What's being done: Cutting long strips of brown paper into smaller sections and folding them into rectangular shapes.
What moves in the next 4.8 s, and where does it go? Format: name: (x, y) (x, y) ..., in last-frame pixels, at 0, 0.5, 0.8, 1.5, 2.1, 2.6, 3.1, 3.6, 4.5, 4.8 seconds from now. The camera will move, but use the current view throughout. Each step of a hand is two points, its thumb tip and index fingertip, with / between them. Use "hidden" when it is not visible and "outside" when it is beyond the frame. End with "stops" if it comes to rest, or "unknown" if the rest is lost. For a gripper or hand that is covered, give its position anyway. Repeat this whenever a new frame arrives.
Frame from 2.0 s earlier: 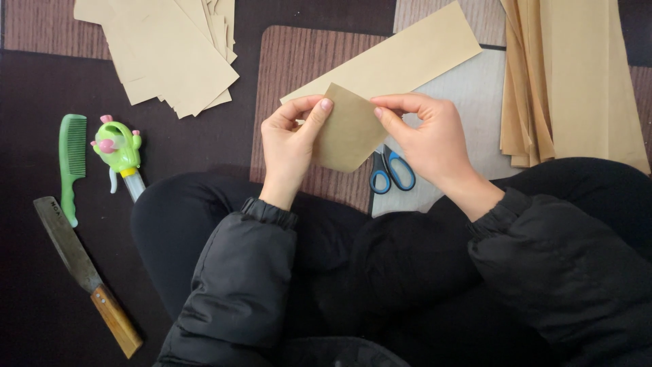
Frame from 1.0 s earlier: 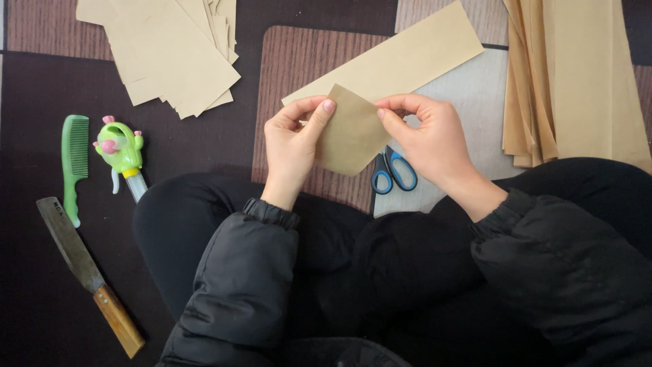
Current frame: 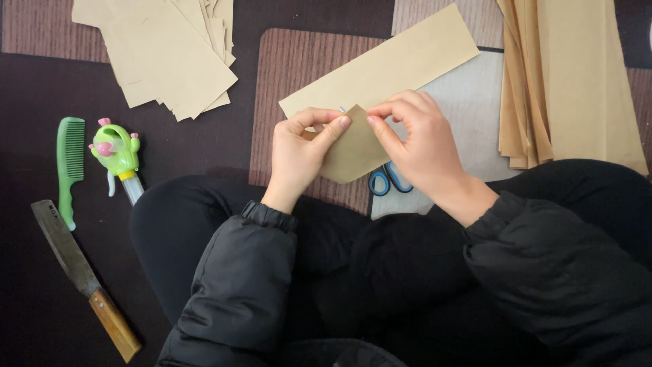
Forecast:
brown paper strip: (352, 148) (365, 135) (385, 110) (379, 97) (381, 93) (387, 84) (379, 131) (359, 166) (345, 111) (336, 96)
left hand: (348, 122)/(341, 116) (349, 147)/(342, 141) (329, 137)/(323, 140) (307, 102)/(305, 106) (319, 112)/(319, 121) (323, 113)/(321, 101) (335, 129)/(332, 127) (351, 135)/(348, 134) (309, 105)/(310, 102) (277, 86)/(279, 83)
right hand: (371, 118)/(369, 113) (396, 95)/(395, 95) (455, 67)/(453, 63) (453, 67)/(448, 67) (459, 66)/(453, 65) (468, 60)/(460, 60) (424, 78)/(443, 51) (358, 132)/(361, 129) (387, 96)/(393, 80) (393, 94)/(401, 79)

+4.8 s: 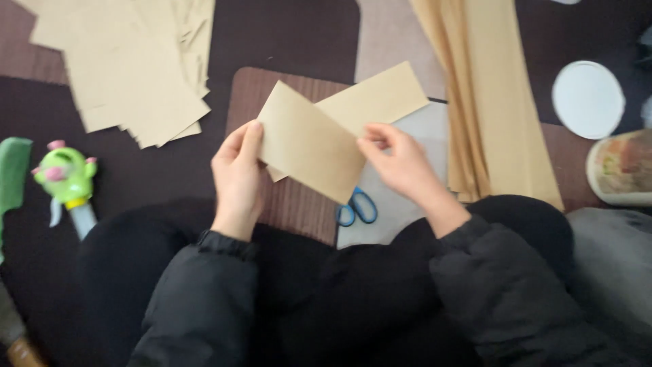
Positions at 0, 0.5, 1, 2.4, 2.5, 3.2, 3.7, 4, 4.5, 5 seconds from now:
brown paper strip: (311, 141) (311, 116) (362, 114) (278, 101) (269, 101) (249, 101) (239, 99) (249, 100) (268, 101) (270, 100)
blue and black scissors: (354, 203) (354, 203) (354, 203) (354, 203) (354, 203) (325, 188) (303, 203) (301, 168) (303, 163) (304, 160)
left hand: (256, 125)/(256, 122) (248, 123)/(252, 118) (331, 178)/(329, 149) (285, 130)/(279, 123) (282, 130)/(274, 123) (259, 123)/(265, 126) (255, 121)/(258, 130) (268, 124)/(268, 132) (285, 127)/(283, 130) (285, 130)/(284, 129)
right hand: (363, 144)/(370, 132) (359, 131)/(359, 137) (380, 121)/(363, 116) (341, 160)/(340, 156) (344, 190)/(348, 184) (320, 209)/(335, 185) (313, 215)/(303, 205) (315, 177)/(301, 180) (320, 176)/(306, 172) (321, 174)/(308, 168)

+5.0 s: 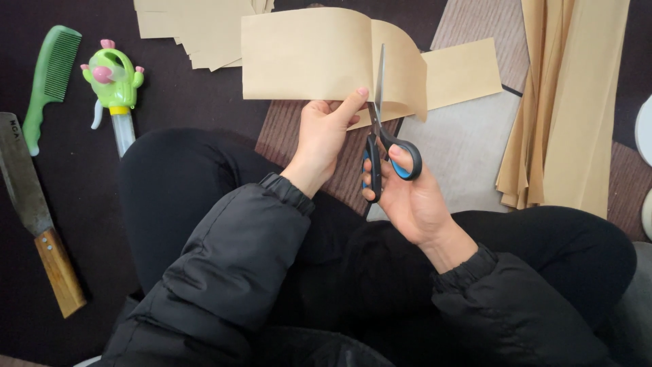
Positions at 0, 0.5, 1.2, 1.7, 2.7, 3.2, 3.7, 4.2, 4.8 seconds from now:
brown paper strip: (354, 58) (354, 58) (349, 57) (350, 62) (348, 57) (350, 54) (367, 63) (365, 63) (352, 59)
blue and black scissors: (378, 129) (377, 129) (374, 130) (372, 131) (372, 131) (372, 130) (391, 115) (390, 114) (381, 111)
left hand: (364, 93)/(359, 93) (365, 91)/(359, 91) (362, 89)/(358, 90) (361, 78)/(359, 89) (362, 81)/(360, 94) (362, 81)/(358, 96) (381, 97)/(374, 112) (380, 96)/(374, 114) (366, 94)/(362, 108)
right hand: (394, 149)/(377, 139) (392, 150)/(373, 138) (385, 149)/(375, 154) (378, 152)/(375, 158) (376, 154)/(370, 148) (377, 154)/(368, 141) (399, 135)/(381, 134) (400, 133)/(385, 138) (385, 130)/(377, 141)

